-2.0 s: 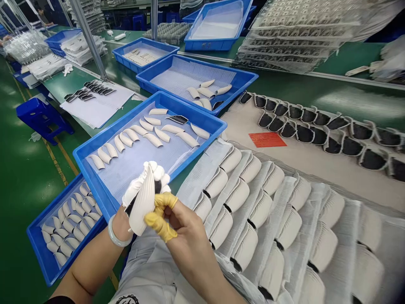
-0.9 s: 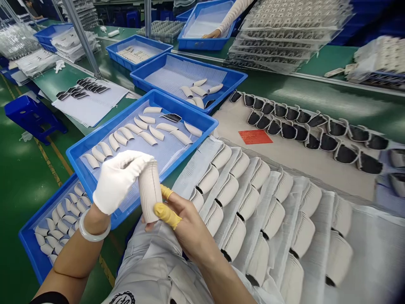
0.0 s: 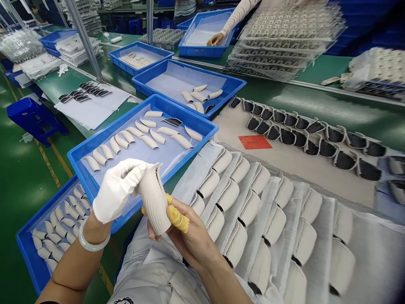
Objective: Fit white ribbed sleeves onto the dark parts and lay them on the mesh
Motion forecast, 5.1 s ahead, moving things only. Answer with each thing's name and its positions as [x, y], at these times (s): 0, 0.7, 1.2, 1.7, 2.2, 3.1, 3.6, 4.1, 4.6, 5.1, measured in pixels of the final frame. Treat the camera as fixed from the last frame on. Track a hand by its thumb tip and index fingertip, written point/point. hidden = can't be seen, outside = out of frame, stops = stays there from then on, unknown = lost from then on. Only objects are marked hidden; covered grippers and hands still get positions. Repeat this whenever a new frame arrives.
white ribbed sleeve with dark core: [155, 200] [155, 198] [156, 200] [157, 188] [162, 195] [160, 198] [159, 197] [161, 199] [177, 212] [212, 220]
left hand: [144, 165]/[148, 169] [145, 173]/[153, 165] [144, 170]/[150, 167] [165, 210]/[153, 155] [165, 195]/[158, 164] [156, 168]/[156, 165] [162, 180]/[157, 166] [154, 167]/[153, 173] [169, 168]/[158, 181] [198, 182]/[193, 177]
right hand: [169, 203]/[146, 207] [168, 202]/[147, 206] [169, 202]/[146, 212] [168, 194]/[153, 187] [168, 195]/[156, 208] [167, 195]/[148, 203] [171, 193]/[153, 200] [174, 199]/[157, 200] [177, 199]/[162, 210] [225, 229]/[203, 210]

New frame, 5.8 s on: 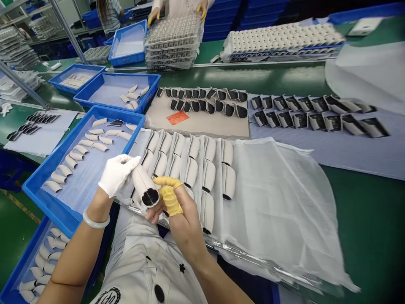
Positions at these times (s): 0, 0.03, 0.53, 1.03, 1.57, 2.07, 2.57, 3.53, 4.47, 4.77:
white ribbed sleeve with dark core: [145, 185] [146, 185] [155, 185] [164, 186] [233, 200] [233, 221] [233, 224] [233, 224] hidden hidden
white ribbed shell: [100, 146] [100, 146] [100, 146] [100, 146] [100, 146] [100, 146] [100, 146] hidden [78, 160] [69, 175]
white ribbed shell with dark inside: [106, 140] [106, 140] [106, 140] [106, 140] [106, 140] [106, 140] [106, 140] [106, 140] [96, 145] [70, 170]
left hand: [142, 157]/[133, 169] [144, 157]/[134, 169] [146, 156]/[139, 166] [159, 163]/[147, 172] [220, 178]/[218, 180] [230, 204]/[224, 203] [256, 174]/[249, 174] [115, 148]/[118, 149] [73, 158]/[74, 161] [68, 170]/[69, 171]
right hand: [163, 184]/[154, 184] [165, 184]/[155, 185] [173, 185]/[166, 190] [184, 186]/[179, 189] [232, 217]/[242, 216] [242, 235]/[232, 226] [252, 233]/[243, 225] unknown

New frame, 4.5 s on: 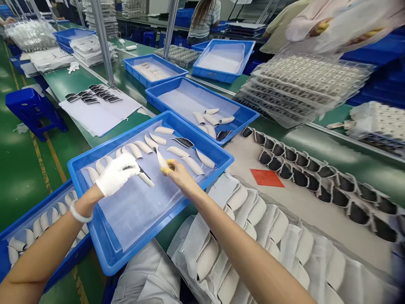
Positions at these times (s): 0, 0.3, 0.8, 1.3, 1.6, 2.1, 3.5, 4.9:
white ribbed shell: [144, 177] [140, 205] [152, 241] [161, 253] [169, 260] [169, 270] [151, 290] [161, 288]
white ribbed shell with dark inside: [161, 160] [144, 198] [155, 238] [165, 246] [171, 249] [169, 265] [159, 283] [160, 280]
left hand: [138, 169]/[137, 173] [137, 193]/[140, 197] [153, 213]/[146, 211] [156, 209]/[156, 214] [153, 220]/[159, 214] [155, 218]/[151, 220] [161, 224]/[162, 225] [158, 222]/[154, 225]
right hand: [160, 167]/[160, 165] [145, 214]/[140, 200] [142, 262]/[149, 227] [154, 271]/[154, 233] [174, 273]/[161, 234] [183, 265]/[149, 280] outside/[142, 260] outside/[159, 300]

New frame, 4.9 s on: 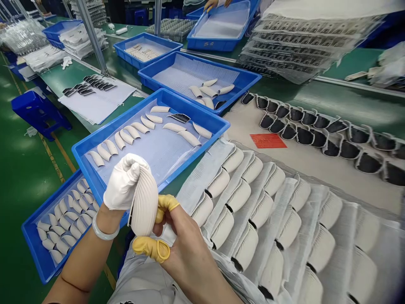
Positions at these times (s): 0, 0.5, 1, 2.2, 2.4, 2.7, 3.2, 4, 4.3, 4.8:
white ribbed shell: [144, 203] [141, 202] [152, 202] [161, 204] [163, 201] [160, 206] [161, 208] [162, 206] [160, 195] [161, 201]
white ribbed shell with dark inside: [145, 203] [142, 202] [153, 202] [163, 202] [165, 199] [162, 204] [163, 206] [164, 206] [162, 195] [162, 201]
right hand: [131, 234]/[149, 221] [154, 194]/[158, 221] [166, 198]/[158, 196] [178, 210]/[153, 218] [180, 207]/[157, 217] [177, 215]/[152, 216] [177, 216]/[151, 218] [168, 206]/[152, 203] [167, 201]/[156, 203] [171, 201]/[148, 198]

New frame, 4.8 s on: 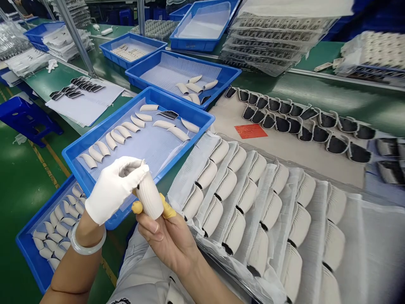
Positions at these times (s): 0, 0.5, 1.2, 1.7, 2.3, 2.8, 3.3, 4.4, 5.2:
white ribbed shell: [149, 194] [156, 186] [212, 204] [276, 214] outside [404, 230] hidden hidden hidden
white ribbed shell with dark inside: [151, 194] [158, 186] [214, 205] [279, 215] outside outside hidden hidden hidden
white ribbed shell: [179, 133] [179, 133] [179, 133] [179, 133] [179, 133] [179, 133] [179, 133] [146, 151] [133, 182]
white ribbed shell with dark inside: [190, 126] [190, 126] [190, 126] [190, 126] [190, 126] [190, 126] [190, 126] [165, 133] [140, 180]
left hand: [148, 165]/[144, 164] [145, 166]/[149, 161] [203, 163]/[189, 175] [267, 172]/[247, 173] outside outside/[395, 208] [184, 120]/[182, 122] [133, 141]/[135, 144] [125, 160]/[133, 158]
right hand: [158, 194]/[137, 193] [168, 198]/[152, 193] [275, 228]/[238, 213] [306, 237]/[308, 244] outside [403, 251]/[377, 235] [345, 204]/[329, 197] [168, 141]/[166, 137] [138, 182]/[132, 181]

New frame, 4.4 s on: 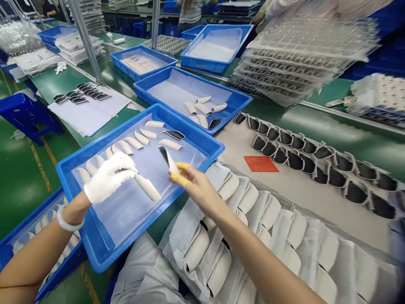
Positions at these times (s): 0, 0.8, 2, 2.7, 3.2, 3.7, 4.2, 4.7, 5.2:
white ribbed shell: [147, 187] [130, 237] [138, 240] [138, 248] [141, 251] [144, 261] [144, 268] [146, 287] [141, 279]
white ribbed shell with dark inside: [170, 160] [135, 229] [142, 240] [142, 247] [147, 249] [149, 260] [149, 267] [149, 288] [143, 279]
left hand: [134, 171]/[136, 175] [122, 200]/[132, 198] [144, 211]/[135, 213] [145, 208]/[133, 196] [140, 212]/[141, 211] [149, 216]/[147, 217] [145, 214]/[144, 217] [147, 226]/[144, 227] [144, 215]/[141, 220]
right hand: [173, 172]/[170, 165] [135, 242]/[127, 227] [133, 258]/[137, 221] [129, 266]/[132, 237] [139, 272]/[136, 238] [147, 250]/[136, 250] outside/[136, 243] [140, 290]/[158, 283] outside/[144, 303]

